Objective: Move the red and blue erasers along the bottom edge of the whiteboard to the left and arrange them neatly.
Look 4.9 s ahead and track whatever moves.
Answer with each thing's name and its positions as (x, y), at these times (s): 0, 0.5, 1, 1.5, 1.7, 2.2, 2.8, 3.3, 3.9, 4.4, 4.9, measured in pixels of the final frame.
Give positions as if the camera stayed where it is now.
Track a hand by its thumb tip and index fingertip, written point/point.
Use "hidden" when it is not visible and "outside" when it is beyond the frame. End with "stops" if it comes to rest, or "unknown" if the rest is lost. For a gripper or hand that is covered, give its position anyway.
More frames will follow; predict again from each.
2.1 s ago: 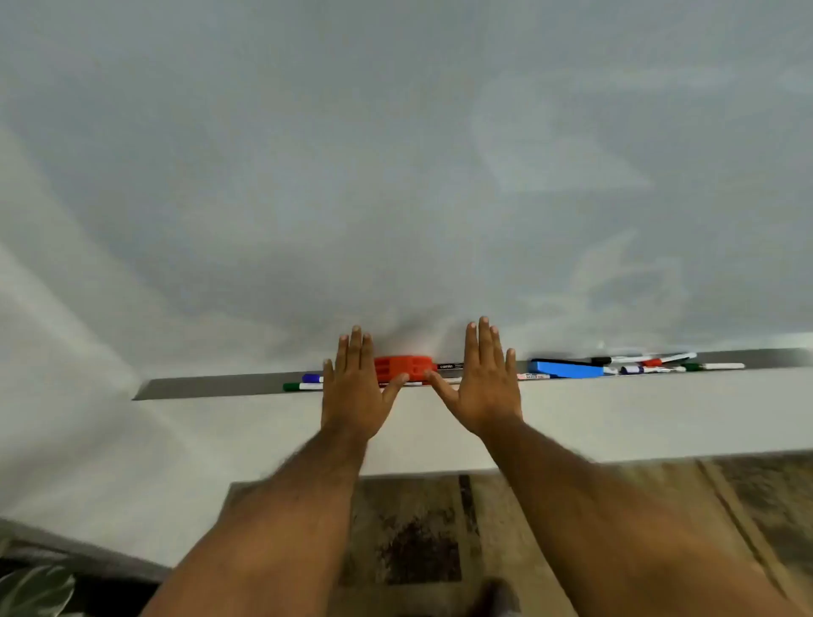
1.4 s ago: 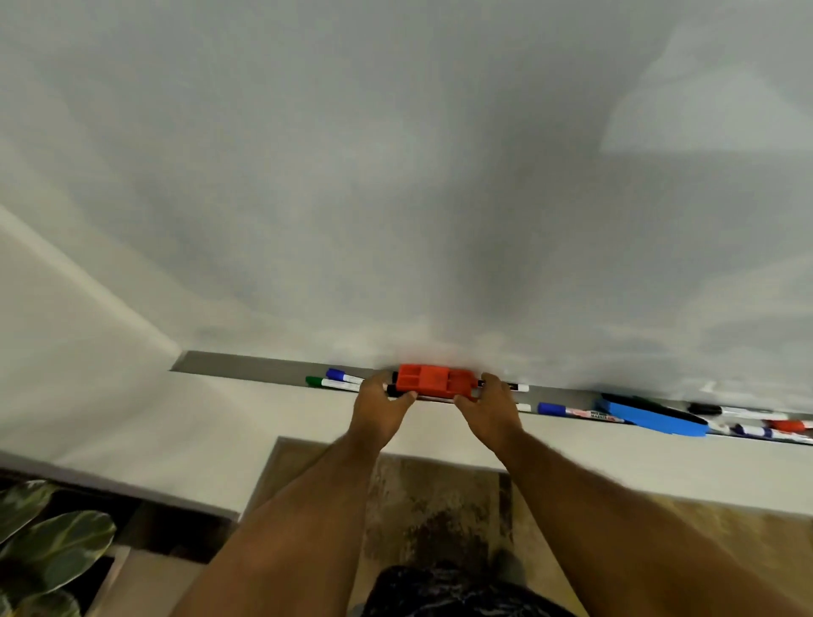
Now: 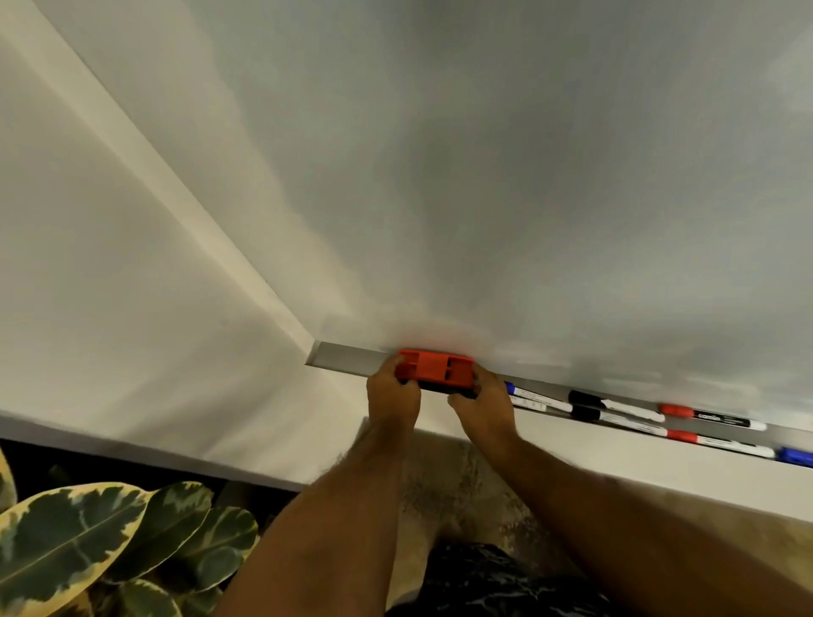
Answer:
blue eraser: outside outside outside outside outside (787, 435) (522, 382) (377, 358) (351, 360) (345, 356) (353, 357)
left hand: (409, 383)/(410, 359) (431, 381)/(422, 357) (697, 427)/(685, 399) outside outside (786, 432)/(778, 429) (486, 378)/(491, 377) (338, 355)/(335, 358) (318, 363)/(311, 356) (399, 363)/(396, 351) (570, 410)/(571, 395)
right hand: (452, 401)/(457, 370) (469, 407)/(471, 379) (734, 439)/(757, 409) outside outside outside (576, 396)/(578, 372) (396, 369)/(399, 359) (355, 378)/(367, 363) (428, 387)/(418, 370) (654, 441)/(639, 420)

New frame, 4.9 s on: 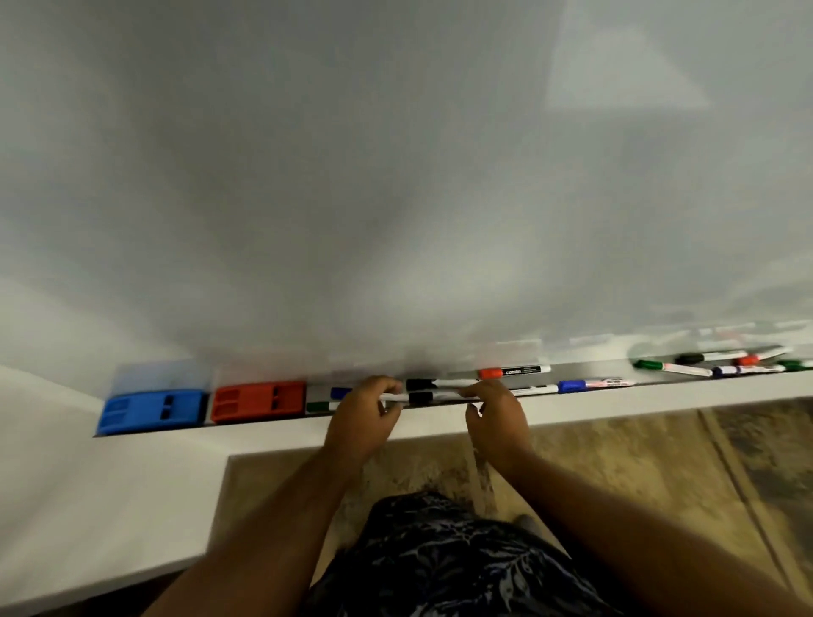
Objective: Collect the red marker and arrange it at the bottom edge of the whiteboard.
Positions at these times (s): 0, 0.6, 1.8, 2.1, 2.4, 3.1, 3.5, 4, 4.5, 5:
red marker: (513, 371) (513, 371) (517, 379) (565, 371) (643, 371) (680, 372) (616, 374) (494, 395) (461, 393) (504, 385)
red marker: (527, 391) (518, 386) (551, 375) (621, 356) (721, 363) (799, 357) (733, 371) (626, 374) (593, 378) (648, 369)
red marker: (762, 356) (762, 356) (762, 356) (762, 356) (762, 356) (749, 354) (670, 367) (560, 383) (539, 386) (586, 383)
left hand: (401, 403)/(401, 388) (498, 390)/(488, 379) (543, 371)/(538, 380) (605, 370)/(600, 389) (686, 375)/(681, 370) (720, 370)/(706, 365) (642, 373)/(640, 386) (538, 378)/(525, 378) (487, 387)/(488, 385) (527, 375)/(523, 379)
right hand: (473, 409)/(460, 393) (524, 395)/(521, 381) (561, 389)/(554, 380) (640, 376)/(631, 372) (779, 370)/(762, 357) (783, 364)/(767, 353) (690, 377)/(682, 362) (560, 392)/(553, 380) (547, 383)/(534, 378) (589, 387)/(578, 379)

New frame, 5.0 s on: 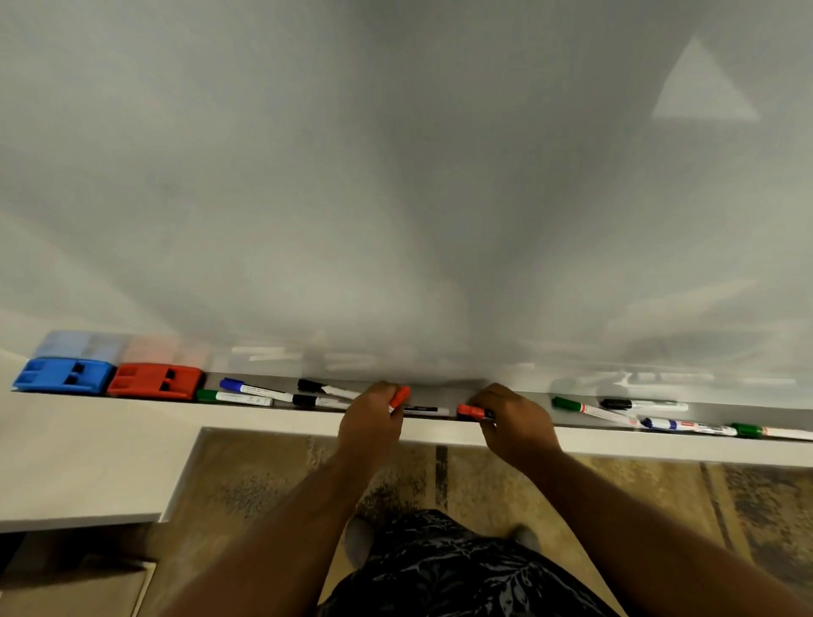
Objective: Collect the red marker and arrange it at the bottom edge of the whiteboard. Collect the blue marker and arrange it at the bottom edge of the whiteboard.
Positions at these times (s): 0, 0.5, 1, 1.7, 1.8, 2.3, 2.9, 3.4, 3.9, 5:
red marker: (395, 402) (421, 401) (434, 406) (443, 400) (425, 393) (377, 398) (390, 399) (430, 395) (439, 396) (439, 395)
red marker: (423, 410) (430, 410) (439, 414) stops
red marker: (483, 413) (514, 408) (530, 418) (495, 400) (477, 401) (444, 397) (440, 404) stops
blue marker: (509, 418) (509, 418) (509, 418) (509, 418) (509, 418) (509, 418) (509, 418) (509, 418) (509, 418) (567, 419)
left hand: (405, 395)/(404, 399) (424, 400)/(428, 399) (432, 415)/(437, 403) (457, 404)/(456, 396) (450, 395)/(451, 383) (401, 392)/(399, 391) (398, 394)/(398, 400) (416, 385)/(415, 390) (403, 407)/(405, 388) (537, 418)/(530, 393)
right hand: (478, 418)/(470, 408) (507, 413)/(503, 405) (523, 421)/(519, 407) (506, 411)/(490, 392) (494, 410)/(478, 389) (465, 396)/(476, 389) (480, 401)/(474, 399) (459, 401)/(459, 396) (476, 401)/(473, 388) (584, 426)/(577, 414)

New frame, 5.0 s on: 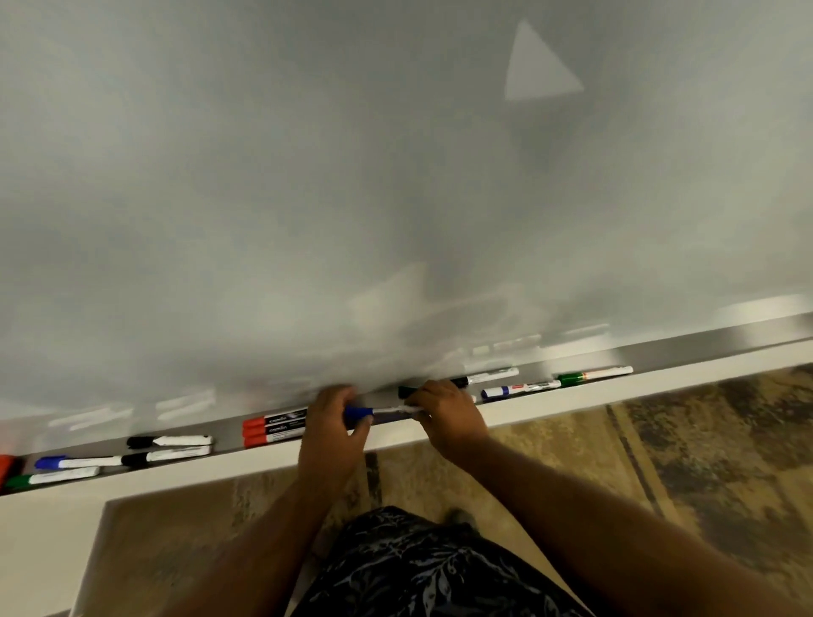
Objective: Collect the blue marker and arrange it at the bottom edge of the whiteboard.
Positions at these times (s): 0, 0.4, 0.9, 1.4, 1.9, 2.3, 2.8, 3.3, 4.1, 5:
blue marker: (77, 462) (77, 462) (77, 462) (77, 462) (77, 462) (64, 464) (156, 460) (358, 426) (396, 410) (403, 413)
blue marker: (382, 413) (432, 426) (414, 443) (159, 526) outside outside outside (285, 430) (371, 414) (369, 392)
blue marker with white clip: (520, 388) (537, 386) (468, 395) (251, 473) (31, 567) (33, 564) (93, 502) (311, 430) (354, 424) (358, 402)
green marker: (412, 392) (412, 392) (412, 392) (412, 392) (412, 392) (412, 392) (412, 392) (412, 392) (456, 389) (503, 391)
left hand: (369, 418)/(358, 394) (374, 402)/(381, 405) (408, 414)/(403, 412) (233, 447)/(248, 461) (24, 529)/(45, 547) (29, 534)/(41, 544) (100, 462)/(127, 483) (334, 440)/(328, 429) (370, 420)/(365, 417) (379, 394)/(375, 392)
right hand: (416, 413)/(410, 403) (478, 407)/(467, 394) (469, 410)/(463, 398) (270, 468)/(268, 445) (93, 468)/(82, 472) (103, 460)/(98, 460) (185, 465)/(176, 453) (388, 425)/(376, 415) (500, 400)/(491, 389) (432, 412)/(426, 409)

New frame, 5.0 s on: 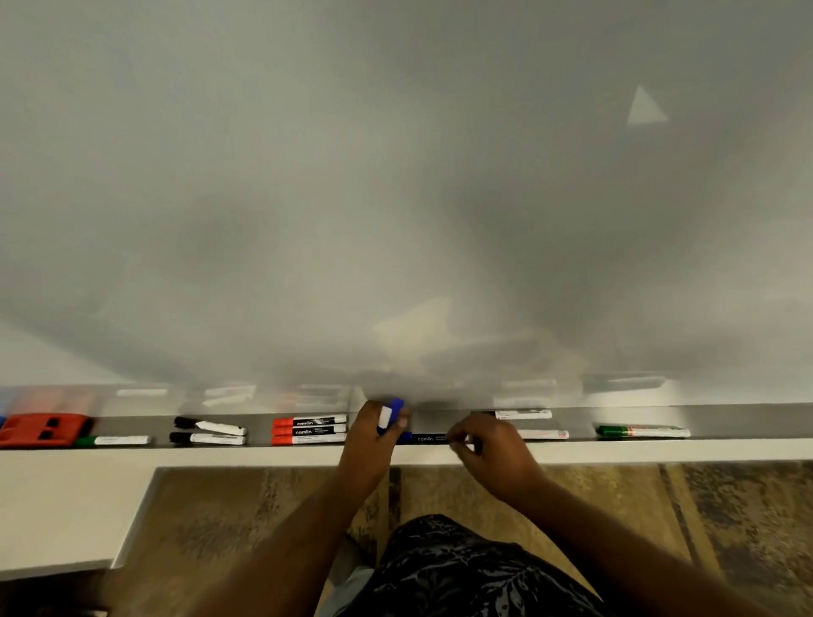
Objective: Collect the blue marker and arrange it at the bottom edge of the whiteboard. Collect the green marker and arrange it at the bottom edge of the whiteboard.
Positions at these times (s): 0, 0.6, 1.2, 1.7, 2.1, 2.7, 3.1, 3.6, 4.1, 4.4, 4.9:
blue marker: (426, 439) (424, 439) (424, 439) (424, 439) (424, 439) (431, 439) (431, 439) (424, 437) (407, 439) (389, 440) (389, 440)
blue marker: (393, 413) (415, 424) (423, 428) (422, 431) (425, 416) (427, 416) (436, 415) (422, 417) (404, 418) stops
blue marker with white clip: (384, 420) (372, 437) (377, 426) (414, 418) (419, 425) (426, 426) (429, 426) (422, 426) (404, 428) (393, 427) (393, 427)
green marker: (533, 434) (533, 434) (533, 434) (533, 434) (533, 434) (533, 434) (533, 434) (533, 434) (533, 434) (506, 434) (477, 438)
left hand: (404, 416)/(401, 413) (390, 417)/(391, 423) (384, 432)/(383, 423) (390, 411)/(396, 411) (387, 441)/(391, 435) (399, 441)/(404, 420) (394, 444)/(398, 426) (397, 449)/(403, 423) (385, 449)/(386, 424) (408, 439)/(405, 410) (476, 440)/(470, 423)
right hand: (454, 444)/(448, 440) (447, 431)/(441, 424) (466, 429)/(447, 416) (435, 427)/(429, 415) (457, 433)/(442, 419) (445, 446)/(453, 419) (449, 450)/(461, 423) (445, 447)/(441, 429) (427, 459)/(426, 425) (514, 444)/(499, 419) (494, 456)/(492, 440)

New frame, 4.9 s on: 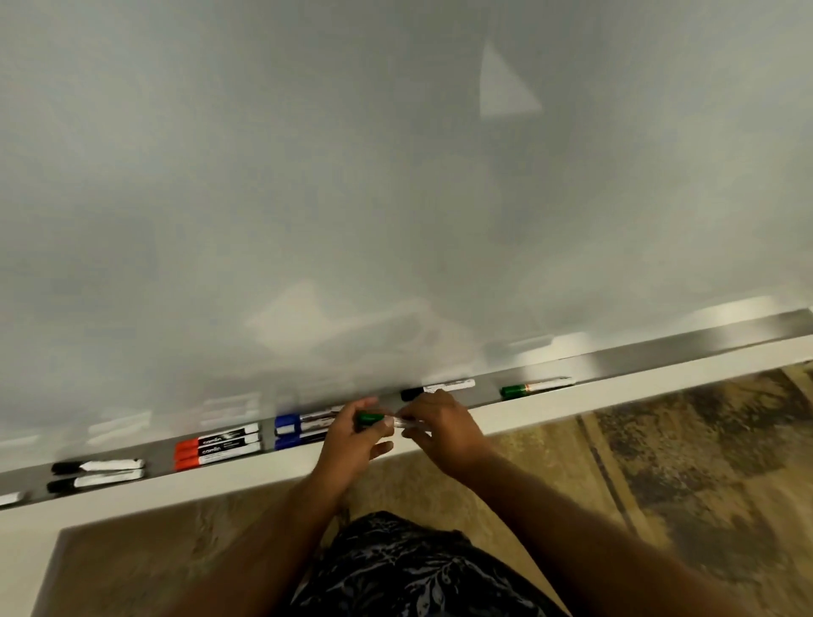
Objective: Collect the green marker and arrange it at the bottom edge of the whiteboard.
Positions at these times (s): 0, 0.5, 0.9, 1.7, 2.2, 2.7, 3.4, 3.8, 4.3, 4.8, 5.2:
green marker: (387, 420) (357, 432) (332, 446) (7, 553) outside outside outside outside outside (32, 485) (112, 479)
green marker: (537, 387) (532, 389) (420, 407) outside outside outside outside outside outside (14, 493) (96, 487)
green marker: (9, 499) (9, 499) (9, 499) (9, 499) (9, 499) outside outside outside (27, 470) (83, 468) (156, 469)
black marker: (98, 466) (98, 466) (98, 466) (98, 466) (50, 477) (8, 489) outside outside outside outside outside
black marker: (95, 481) (95, 481) (95, 481) (95, 481) (59, 487) (32, 493) outside outside outside outside outside
left hand: (385, 421)/(379, 406) (350, 411)/(350, 413) (342, 422)/(346, 417) outside/(4, 538) outside outside outside outside outside (45, 484)/(51, 471) (111, 482)/(115, 467)
right hand: (403, 433)/(400, 418) (546, 400)/(523, 387) (420, 421)/(409, 404) (100, 514)/(111, 499) (81, 491)/(82, 471) (73, 484)/(70, 482) (19, 487)/(28, 474) (62, 493)/(56, 467) (96, 493)/(78, 477) (78, 476)/(94, 449) (166, 465)/(162, 460)

